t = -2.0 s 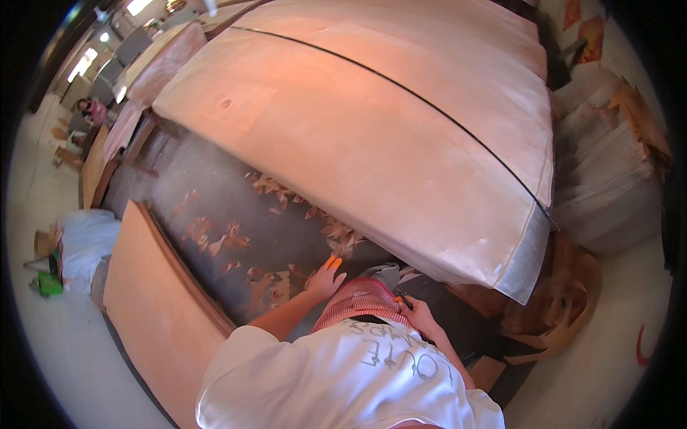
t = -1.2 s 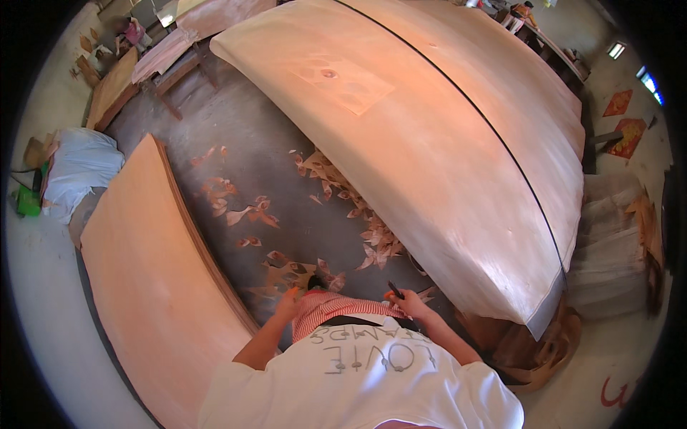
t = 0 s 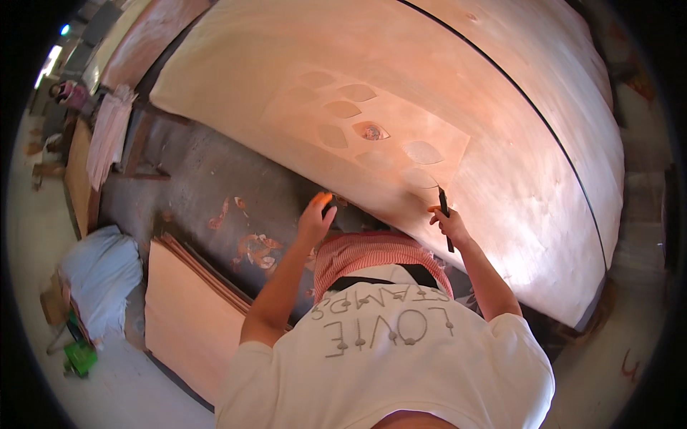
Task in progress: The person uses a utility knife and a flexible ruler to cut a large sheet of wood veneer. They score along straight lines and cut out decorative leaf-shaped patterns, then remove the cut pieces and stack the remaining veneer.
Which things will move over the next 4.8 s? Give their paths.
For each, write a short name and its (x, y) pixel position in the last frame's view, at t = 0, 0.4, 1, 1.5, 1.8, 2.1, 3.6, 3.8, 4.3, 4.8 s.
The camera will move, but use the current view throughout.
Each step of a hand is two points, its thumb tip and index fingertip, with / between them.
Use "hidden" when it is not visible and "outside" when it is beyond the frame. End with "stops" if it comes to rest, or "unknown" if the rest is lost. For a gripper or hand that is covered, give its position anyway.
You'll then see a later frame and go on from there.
black utility knife: (444, 210) (422, 245) (448, 195) (444, 195) (456, 182) (400, 177) (378, 125) (386, 134) (386, 175) (397, 182)
small veneer sheet with leaf-shaped holes: (365, 131) (368, 132) (349, 151) (329, 164) (338, 158) (346, 160) (348, 170) stops
left hand: (335, 209)/(329, 196) (318, 153)/(315, 128) (341, 130)/(347, 110) (337, 135)/(338, 131) (361, 118)/(365, 111) (347, 125)/(345, 106) (355, 135)/(356, 118) (355, 135)/(356, 116) (361, 141)/(371, 128) (361, 140)/(371, 127)
right hand: (437, 211)/(431, 212) (414, 240)/(410, 238) (436, 195)/(436, 192) (428, 193)/(432, 194) (442, 183)/(448, 188) (395, 184)/(404, 170) (392, 130)/(366, 127) (406, 141)/(385, 133) (384, 182)/(389, 187) (400, 189)/(406, 183)

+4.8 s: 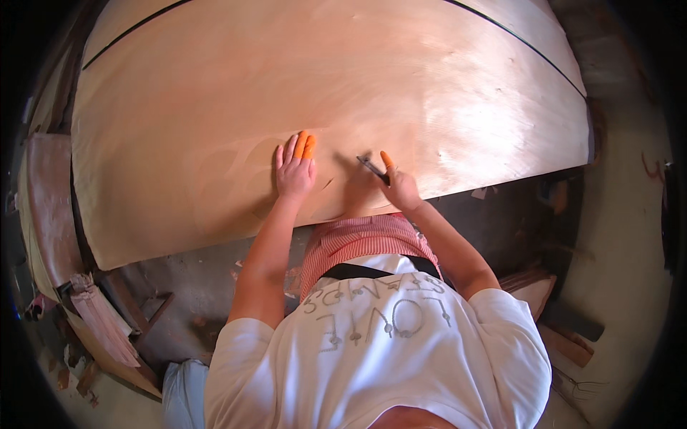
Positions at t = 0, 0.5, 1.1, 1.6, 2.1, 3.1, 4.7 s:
black utility knife: (375, 171) (410, 123) (416, 214) (457, 132) (383, 174) (412, 181) (353, 137)
small veneer sheet with leaf-shaped holes: (313, 177) (304, 177) (313, 198) (290, 76) (299, 37) stops
leaf-shaped veneer patch: hidden hidden (315, 156) (315, 156) (319, 162) (376, 178) (316, 154)
left hand: (312, 160)/(311, 140) (312, 161)/(306, 138) (271, 179)/(256, 147) (254, 29)/(238, 37) (310, 174)/(307, 159) (305, 147)/(297, 149) (312, 180)/(303, 162)
right hand: (383, 176)/(383, 164) (412, 132)/(413, 128) (423, 205)/(421, 195) (441, 140)/(454, 119) (379, 184)/(375, 181) (398, 183)/(400, 189) (343, 151)/(348, 153)

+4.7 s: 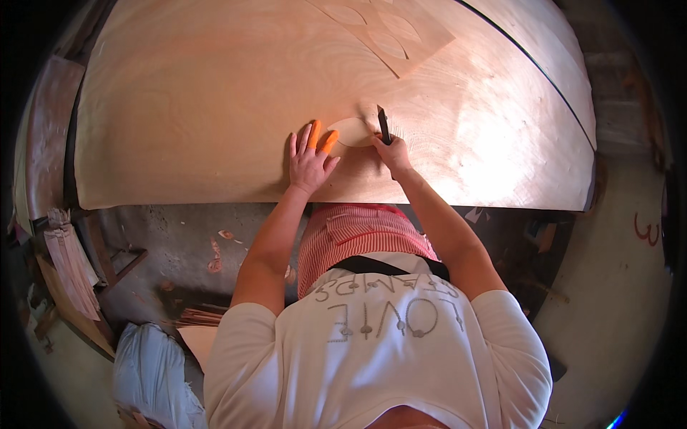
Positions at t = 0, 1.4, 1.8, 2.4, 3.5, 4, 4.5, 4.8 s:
black utility knife: (384, 127) (446, 149) (653, 256) hidden (505, 202) (388, 138) (386, 154) (384, 153)
short white tape strip: hidden hidden hidden hidden (478, 238) (381, 140) (382, 135) (386, 136)
left hand: (337, 157)/(333, 137) (336, 158)/(333, 134) (331, 157)/(331, 134) (329, 156)/(330, 135) (348, 165)/(347, 138) (360, 164)/(362, 138) (361, 163)/(368, 140) (355, 174)/(364, 150)
right hand: (372, 138)/(375, 141) (438, 152)/(434, 148) (666, 243)/(662, 236) unknown

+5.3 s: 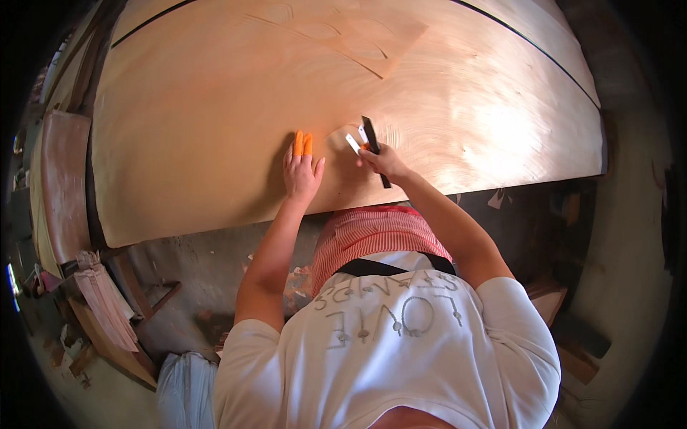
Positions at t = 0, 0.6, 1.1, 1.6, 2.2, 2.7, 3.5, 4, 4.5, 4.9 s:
black utility knife: (374, 146) (365, 146) (422, 168) (416, 167) (449, 115) (456, 87) (489, 147) (469, 97) (464, 93) (479, 89)
small veneer sheet with leaf-shaped holes: (333, 30) (333, 30) (333, 30) (333, 30) (333, 30) (333, 30) (328, 82) (326, 97) (334, 78) (315, 94)
large wood veneer sheet: (343, 91) (343, 91) (343, 91) (341, 70) (364, 48) (391, 49) (356, 71) (370, 61) (358, 48) (349, 43)
short white tape strip: (353, 144) (338, 147) (334, 144) (337, 168) hidden hidden hidden hidden hidden hidden
left hand: (324, 159)/(311, 137) (330, 160)/(332, 143) (336, 177)/(338, 154) (299, 164)/(278, 135) (256, 149)/(238, 130) (247, 132)/(227, 119) (309, 132)/(300, 109) (337, 98)/(334, 97) (321, 65)/(306, 38) (320, 76)/(311, 53)
right hand: (361, 151)/(360, 154) (353, 149)/(353, 157) (415, 176)/(410, 175) (414, 168)/(409, 164) (457, 120)/(451, 107) (465, 93)/(465, 80) (489, 156)/(495, 140) (475, 101)/(477, 87) (476, 99)/(472, 79) (476, 91)/(477, 80)

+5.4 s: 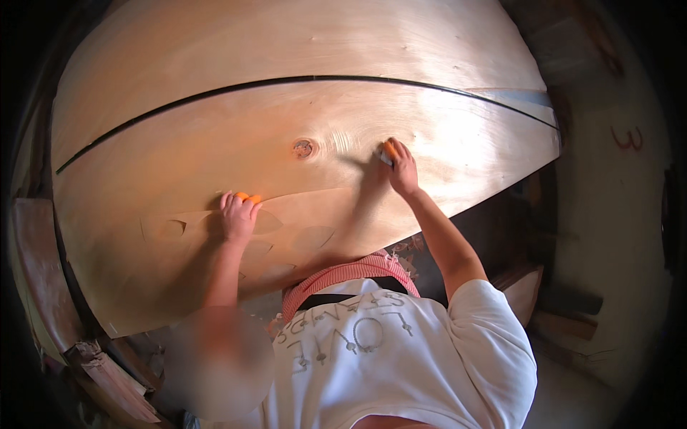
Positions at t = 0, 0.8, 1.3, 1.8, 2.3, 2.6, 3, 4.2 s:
black utility knife: (384, 156) (352, 134) (308, 173) (303, 180) (328, 147) (295, 145) (342, 174) (308, 193)
small veneer sheet with leaf-shaped holes: (252, 236) (260, 203) (245, 208) (245, 208) (245, 208) (245, 208) (245, 208) (232, 213)
large wood veneer sheet: (306, 134) (269, 136) stops
left hand: (259, 204)/(254, 197) (258, 156)/(250, 144) (263, 165)/(247, 150) (273, 165)/(259, 149) (277, 167)/(260, 150) (278, 167)/(261, 150) (280, 165)/(261, 149) (283, 166)/(250, 145)
right hand: (393, 162)/(388, 143) (344, 146)/(351, 145) (320, 185)/(314, 173) (311, 182)/(313, 179) (352, 135)/(322, 147) (307, 143)/(293, 146) (352, 183)/(358, 183) (323, 201)/(315, 188)

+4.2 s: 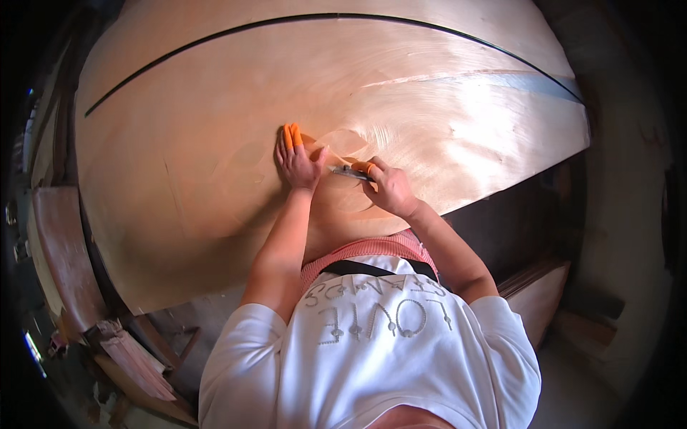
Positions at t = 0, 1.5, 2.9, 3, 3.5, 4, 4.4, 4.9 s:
black utility knife: (354, 173) hidden hidden hidden (474, 196) (487, 198) (501, 213) (443, 198)
small veneer sheet with leaf-shaped holes: (274, 193) (243, 49) stops
long white perforated tape strip: hidden hidden hidden hidden (601, 170) (528, 145) (607, 139) (427, 201)
left hand: (328, 147)/(295, 126) (322, 189)/(322, 150) (333, 195)/(337, 169) (335, 194)/(339, 168) (467, 193)/(481, 148) (503, 187)/(500, 186) (518, 159)/(524, 159) (423, 200)/(425, 191)

